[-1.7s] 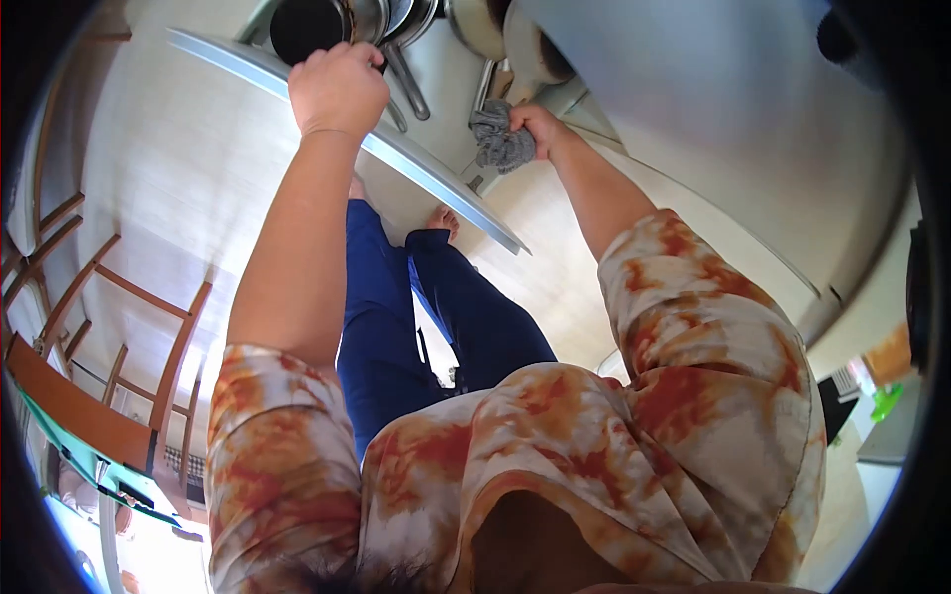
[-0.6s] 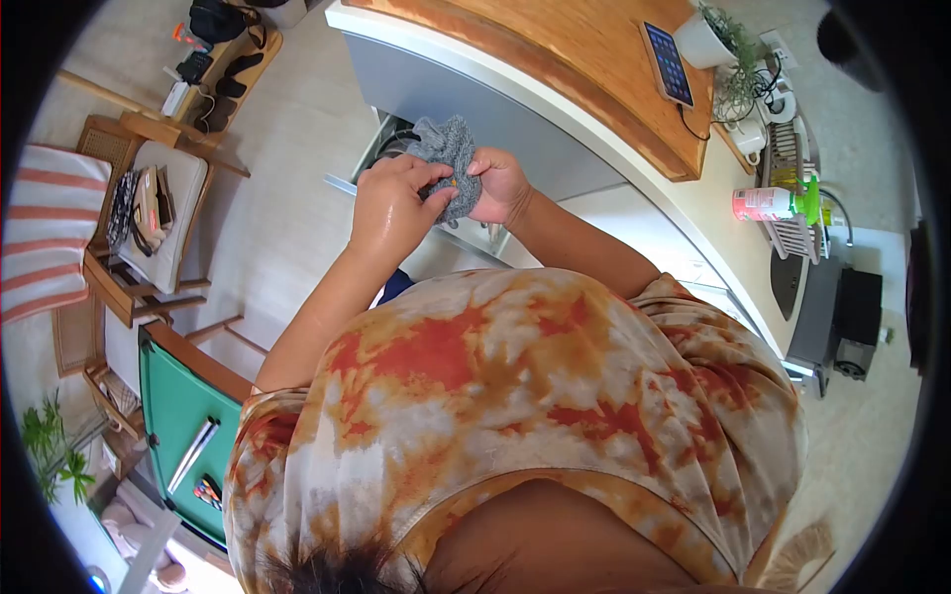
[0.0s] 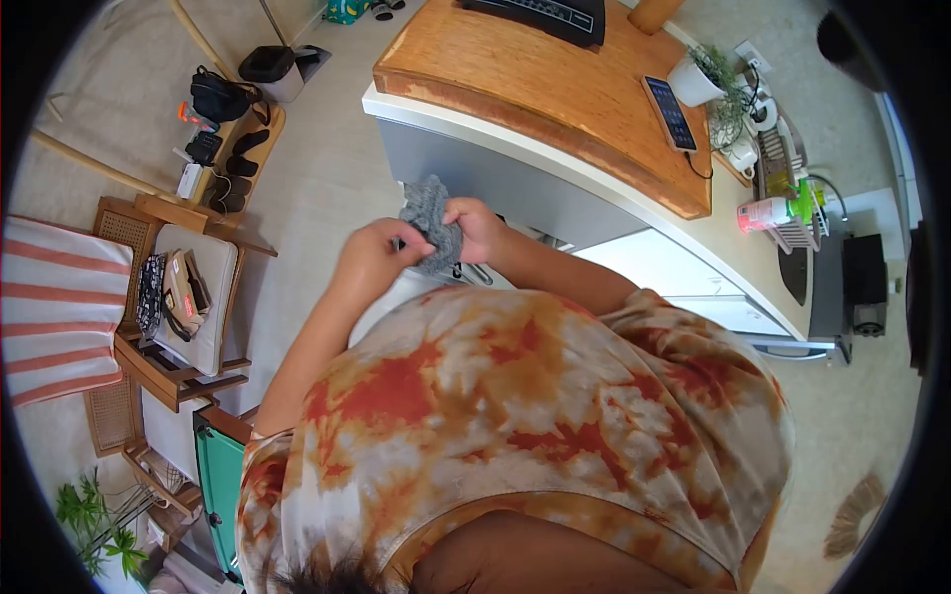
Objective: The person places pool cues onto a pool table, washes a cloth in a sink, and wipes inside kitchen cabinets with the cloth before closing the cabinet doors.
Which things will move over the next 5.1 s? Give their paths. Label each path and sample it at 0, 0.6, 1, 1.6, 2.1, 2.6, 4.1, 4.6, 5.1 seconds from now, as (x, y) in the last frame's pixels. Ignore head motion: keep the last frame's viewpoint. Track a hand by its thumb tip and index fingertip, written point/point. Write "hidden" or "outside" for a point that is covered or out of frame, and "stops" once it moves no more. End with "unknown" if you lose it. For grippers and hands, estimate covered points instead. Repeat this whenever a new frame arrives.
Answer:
gray cleaning cloth: (431, 226) (414, 157) (386, 32) outside outside outside outside stops
left hand: (426, 248)/(414, 243) (351, 211)/(346, 216) (318, 172)/(314, 178) (229, 95)/(231, 98) outside/(286, 0) outside outside outside outside
right hand: (448, 213)/(413, 198) (424, 143)/(393, 138) (397, 13)/(364, 20) outside outside outside outside outside outside

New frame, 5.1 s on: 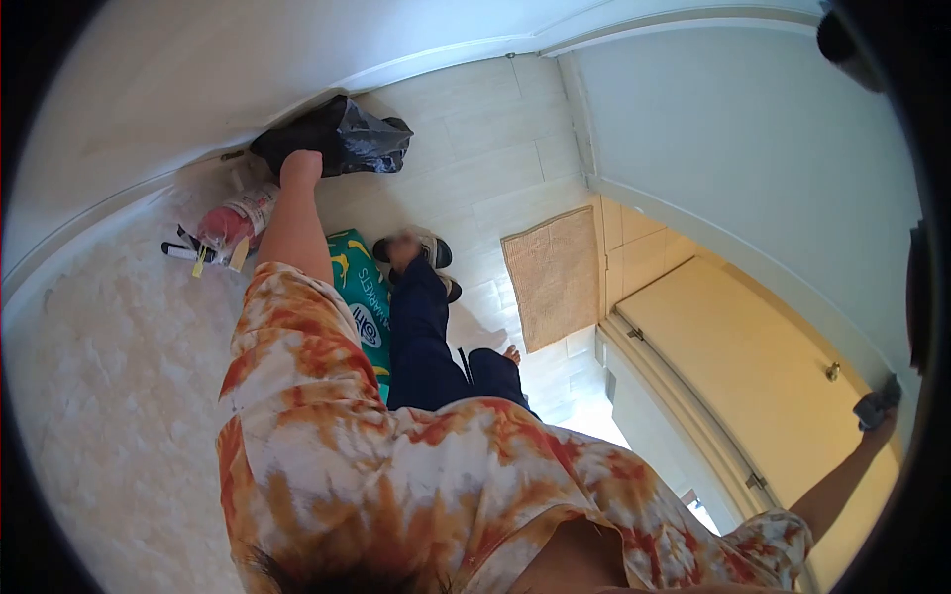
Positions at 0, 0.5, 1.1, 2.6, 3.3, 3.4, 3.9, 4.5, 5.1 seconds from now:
gray cleaning cloth: (875, 405) (841, 365) (653, 536) (620, 554) (613, 560) (613, 560) (611, 558) (628, 550) (640, 542)
left hand: (321, 153)/(316, 149) (434, 289)/(430, 282) (648, 548)/(667, 527) (618, 556)/(614, 557) (611, 561)/(609, 562) (610, 562)/(608, 563) (609, 558)/(606, 560) (626, 552)/(624, 553) (641, 545)/(640, 542)
right hand: (890, 390)/(894, 367) (849, 367)/(849, 354) (654, 537)/(662, 526) outside outside outside outside (643, 585)/(646, 582) (627, 553)/(628, 551)

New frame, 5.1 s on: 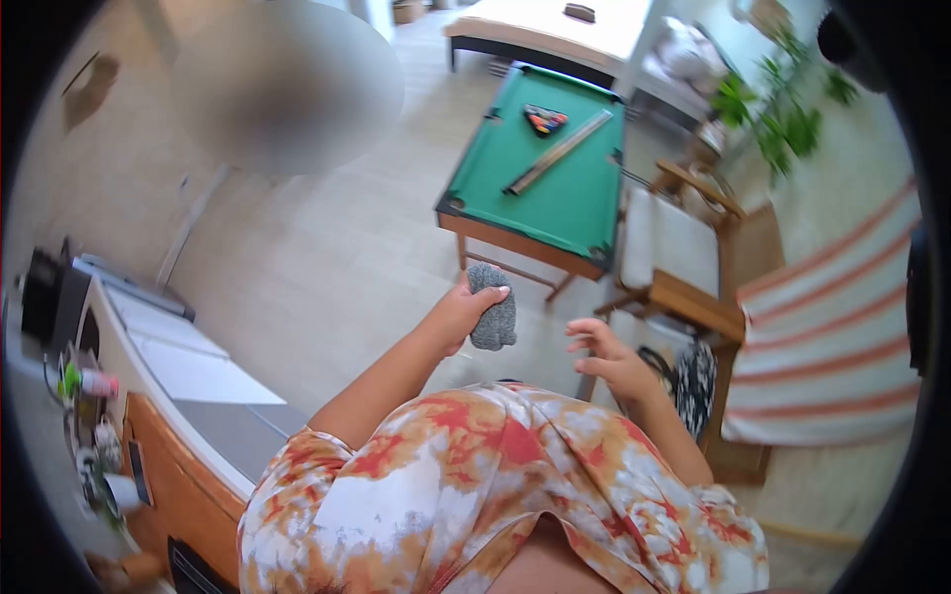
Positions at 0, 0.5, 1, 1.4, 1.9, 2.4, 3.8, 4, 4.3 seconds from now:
gray cleaning cloth: (492, 306) (287, 236) (264, 149) (236, 130) (249, 76) (302, 85) (231, 59) (208, 93) (190, 158)
beige woven floor mat: hidden (307, 83) (307, 83) (307, 83) (307, 83) (317, 82) (244, 132) (232, 182) (239, 221)
left hand: (502, 288)/(498, 273) (280, 218)/(283, 213) (269, 138)/(268, 140) (244, 122)/(237, 126) (259, 69)/(255, 71) (305, 77)/(306, 80) (223, 57)/(224, 62) (197, 91)/(196, 100) (176, 160)/(178, 169)
right hand: (575, 367)/(569, 327) (346, 186)/(347, 182) (389, 138)/(389, 141) (346, 109)/(350, 114) (328, 102)/(333, 106) (340, 33)/(340, 33) (270, 100)/(263, 106) (256, 126)/(253, 131) (216, 153)/(214, 158)

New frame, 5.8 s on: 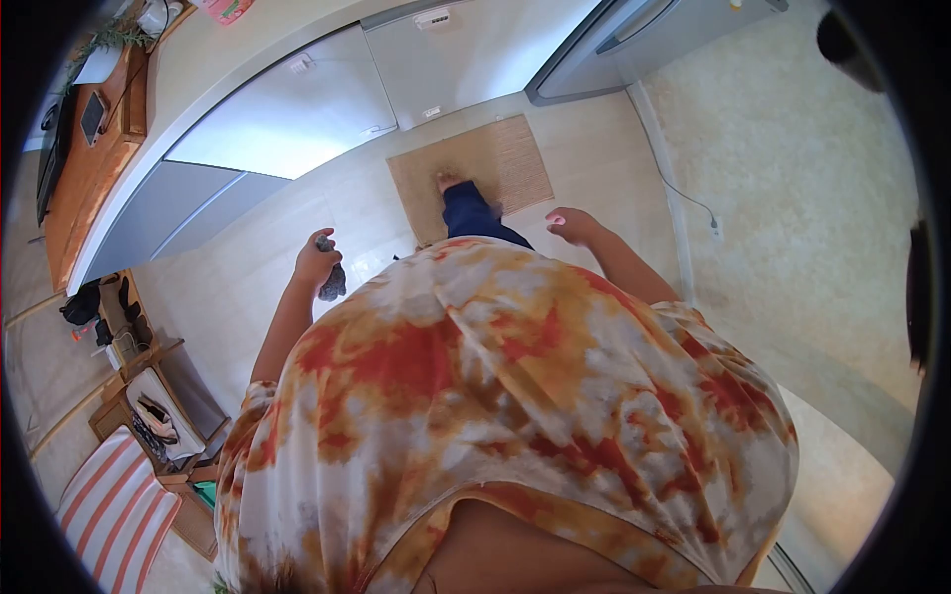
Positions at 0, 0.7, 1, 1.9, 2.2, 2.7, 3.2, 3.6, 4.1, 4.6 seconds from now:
gray cleaning cloth: (330, 273) (204, 69) (188, 22) (330, 43) (425, 57) (498, 78) (462, 82) (460, 82) (423, 107) (372, 69)
pink spray bottle with green trigger: (227, 7) (227, 7) outside (368, 13) (479, 77) (504, 64) (470, 72) (466, 56) stops
white cabinet door: (473, 56) (473, 56) (482, 49) (563, 109) (588, 111) (601, 119) (606, 117) (608, 108) (609, 110) (590, 108)
left hand: (339, 254)/(332, 228) (207, 19)/(187, 31) outside outside (495, 64)/(478, 53) (504, 56)/(493, 50) (466, 55)/(451, 61) (462, 58)/(444, 58) (413, 89)/(397, 66) (362, 57)/(343, 26)
right hand: (549, 225)/(548, 216) (465, 74)/(456, 52) (418, 46)/(393, 13) (597, 148)/(600, 156) (660, 148)/(668, 135) (679, 144)/(682, 120) (683, 141)/(682, 120) (691, 138)/(689, 118) (692, 137)/(690, 118) (665, 148)/(670, 128)

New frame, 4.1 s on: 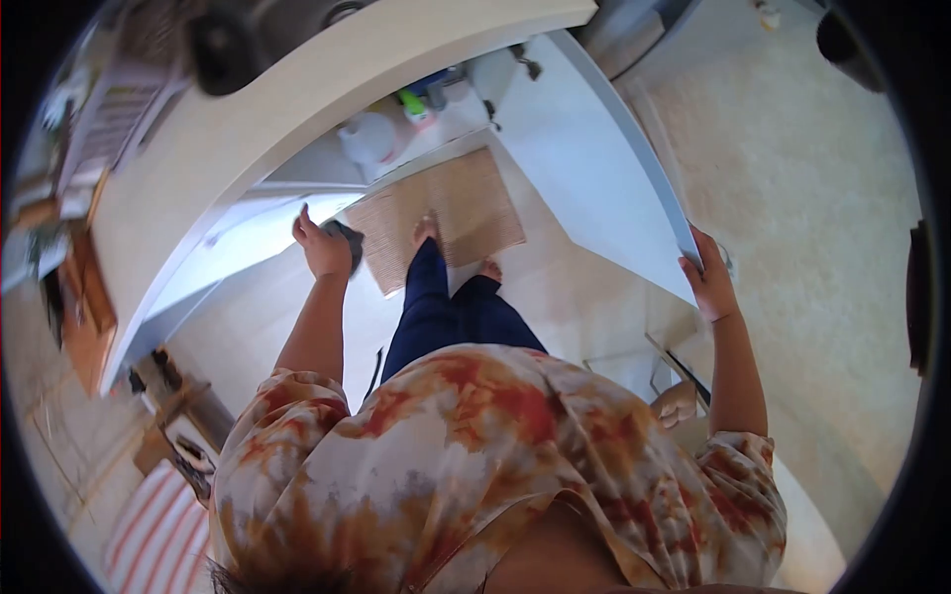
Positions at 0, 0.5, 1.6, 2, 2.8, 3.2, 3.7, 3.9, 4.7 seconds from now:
gray cleaning cloth: (348, 245) (263, 258) (281, 473) (277, 490) (275, 488) (272, 483) (268, 476) (266, 449) (222, 318)
white cabinet door: (594, 171) (561, 198) (406, 299) (416, 292) (435, 264) (435, 259) (392, 302) (375, 310) (332, 177)
white cabinet door: (253, 238) (227, 248) (242, 336) (240, 343) (241, 345) (239, 336) (239, 332) (242, 315) (237, 254)
left hand: (332, 225)/(309, 200) (247, 250)/(216, 217) (273, 468)/(256, 455) (276, 472)/(253, 458) (269, 471)/(251, 456) (275, 464)/(250, 451) (277, 460)/(264, 444) (280, 437)/(267, 415) (236, 276)/(222, 230)
right hand: (686, 257)/(689, 225) (643, 280)/(655, 245) (386, 302)/(385, 258) (369, 308)/(418, 277) (414, 282)/(430, 257) (423, 272)/(440, 246) (362, 324)/(382, 296) (358, 336)/(350, 307) (288, 231)/(250, 209)

